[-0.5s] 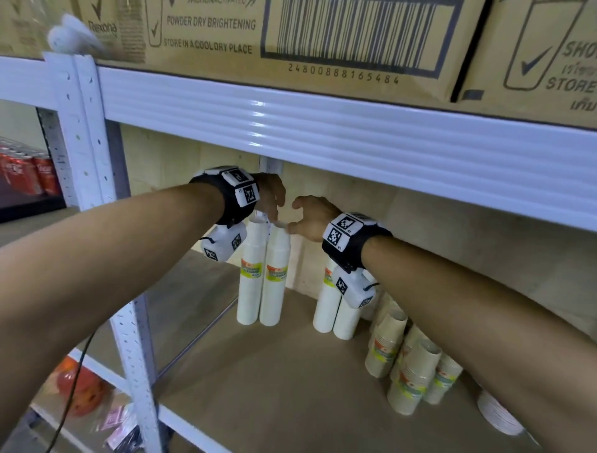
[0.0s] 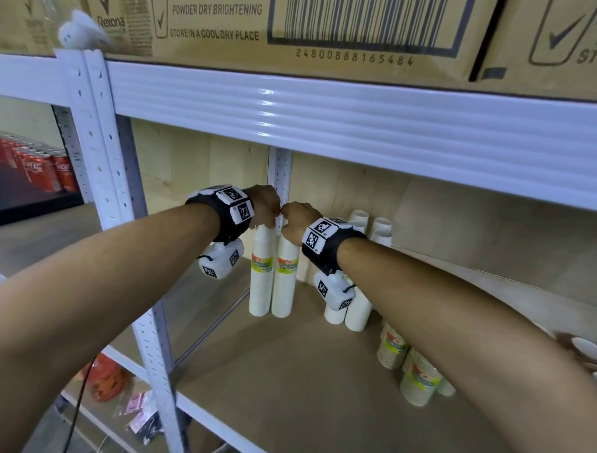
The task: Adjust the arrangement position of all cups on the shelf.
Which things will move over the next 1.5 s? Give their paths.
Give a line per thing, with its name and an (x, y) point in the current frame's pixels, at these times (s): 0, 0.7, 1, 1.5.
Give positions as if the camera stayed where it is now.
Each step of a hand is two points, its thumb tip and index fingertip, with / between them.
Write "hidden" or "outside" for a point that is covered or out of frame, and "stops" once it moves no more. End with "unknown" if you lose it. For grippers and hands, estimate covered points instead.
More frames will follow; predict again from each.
tall white cup stack: (262, 268) (279, 280) (308, 294) (338, 289)
tall white cup stack: (285, 270) (305, 285) (336, 302) (365, 300)
left hand: (270, 225)/(268, 217) (291, 232)/(297, 225) (322, 243)/(325, 235) (351, 246)/(357, 239)
right hand: (284, 228)/(282, 219) (307, 238)/(314, 232) (331, 250)/(339, 236) (361, 256)/(368, 239)

